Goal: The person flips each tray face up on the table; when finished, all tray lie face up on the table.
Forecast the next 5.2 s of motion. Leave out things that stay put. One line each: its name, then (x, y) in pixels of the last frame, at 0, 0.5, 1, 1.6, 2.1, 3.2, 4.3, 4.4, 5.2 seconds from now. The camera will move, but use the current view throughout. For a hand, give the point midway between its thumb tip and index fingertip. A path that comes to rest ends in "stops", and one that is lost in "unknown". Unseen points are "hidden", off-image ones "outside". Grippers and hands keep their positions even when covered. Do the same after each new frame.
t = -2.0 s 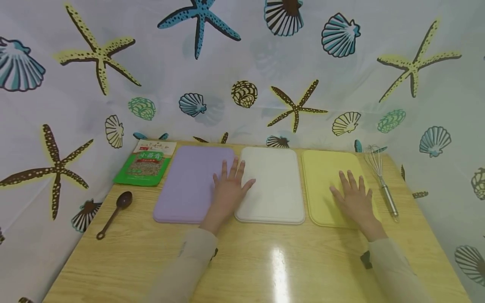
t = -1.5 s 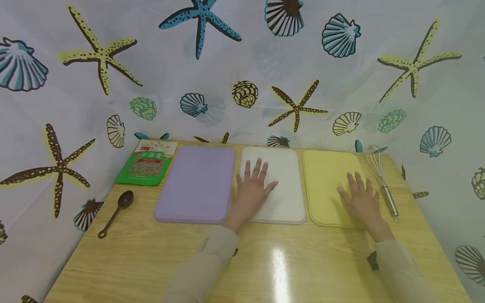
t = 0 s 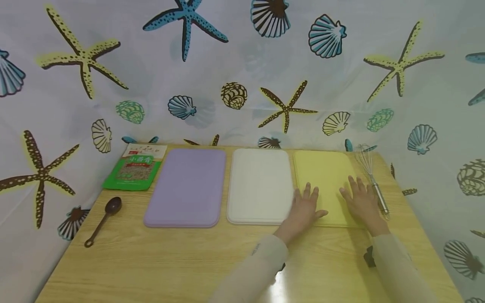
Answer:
yellow tray: (330, 188) (330, 188) (330, 188) (331, 187) (335, 182) (335, 175) (319, 170) (317, 169) (308, 168)
left hand: (301, 195) (303, 201) (299, 207) (299, 206) (299, 205) (302, 202) (305, 180) (303, 177) (291, 175)
right hand: (323, 180) (324, 179) (323, 183) (329, 179) (341, 174) (333, 153) (302, 147) (299, 146) (285, 147)

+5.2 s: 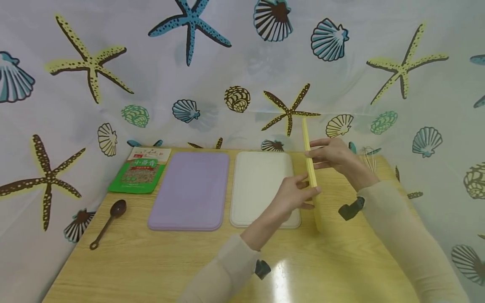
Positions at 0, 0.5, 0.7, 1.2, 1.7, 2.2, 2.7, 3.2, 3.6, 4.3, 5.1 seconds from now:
yellow tray: (311, 171) (307, 175) (307, 178) (306, 181) (307, 183) (309, 186) (314, 189) (321, 188) (328, 188) (338, 190) (341, 193)
left hand: (294, 177) (289, 183) (284, 186) (275, 192) (268, 194) (266, 195) (267, 200) (272, 204) (278, 205) (286, 200) (280, 198)
right hand: (288, 149) (291, 151) (301, 165) (313, 183) (310, 184) (313, 187) (319, 190) (329, 186) (335, 184) (345, 184) (347, 186)

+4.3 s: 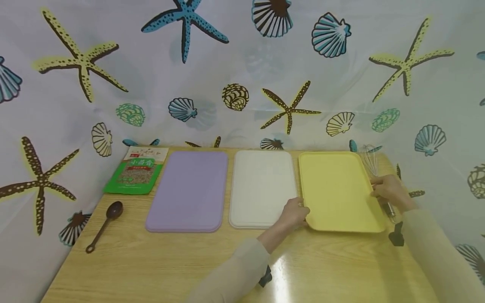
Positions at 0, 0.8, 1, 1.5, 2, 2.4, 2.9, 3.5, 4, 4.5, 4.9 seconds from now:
left hand: (286, 200) (280, 199) (270, 194) (243, 182) (233, 185) (232, 186) (231, 188) (231, 188) stops
right hand: (346, 183) (348, 185) (349, 191) (331, 177) (277, 178) (268, 180) (267, 182) (273, 178) (277, 171) (275, 167) (275, 163)

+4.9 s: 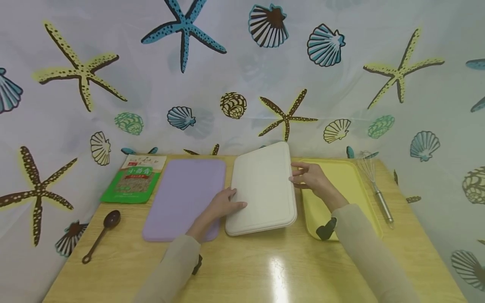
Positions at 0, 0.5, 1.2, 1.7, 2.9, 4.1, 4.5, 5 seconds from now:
white tray: (262, 189) (264, 189) (267, 188) (269, 185) (258, 182) (251, 193) stops
left hand: (228, 191) (234, 203) (237, 214) (241, 214) (243, 200) (225, 191) (220, 194) (217, 196)
right hand: (273, 169) (273, 167) (274, 164) (270, 158) (245, 149) (219, 160) (237, 160) (258, 183)

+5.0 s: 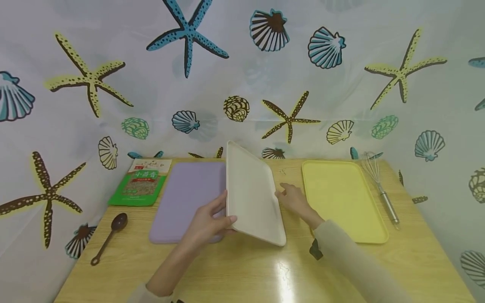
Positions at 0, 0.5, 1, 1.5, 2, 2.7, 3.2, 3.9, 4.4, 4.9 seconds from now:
white tray: (254, 194) (254, 194) (256, 196) (259, 200) (262, 200) (266, 199) stops
left hand: (221, 198) (215, 198) (215, 198) (215, 204) (216, 208) (221, 208) (223, 207) (222, 206) (224, 210) (220, 205)
right hand: (262, 184) (262, 190) (267, 195) (271, 193) (276, 190) (279, 187) (282, 187) (283, 188) (285, 191) (281, 187)

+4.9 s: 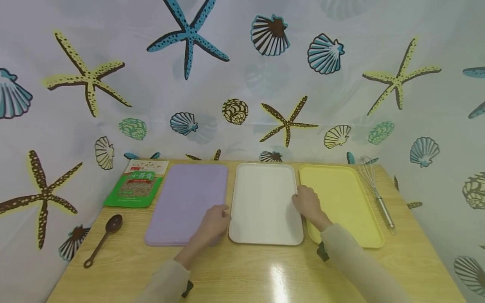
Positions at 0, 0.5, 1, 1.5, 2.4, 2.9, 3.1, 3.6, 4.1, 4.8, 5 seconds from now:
purple tray: (188, 204) (188, 204) (188, 204) (188, 204) (190, 204) (190, 204) (189, 202) (188, 201) (190, 200) (194, 198) (196, 195)
left hand: (217, 207) (169, 195) (164, 195) (166, 197) (165, 200) (165, 199) (164, 198) (165, 197) (165, 204) (166, 224) (169, 224)
right hand: (279, 190) (249, 187) (211, 185) (202, 188) (205, 192) (213, 190) (213, 189) (209, 186) (210, 180) (210, 175) (211, 173)

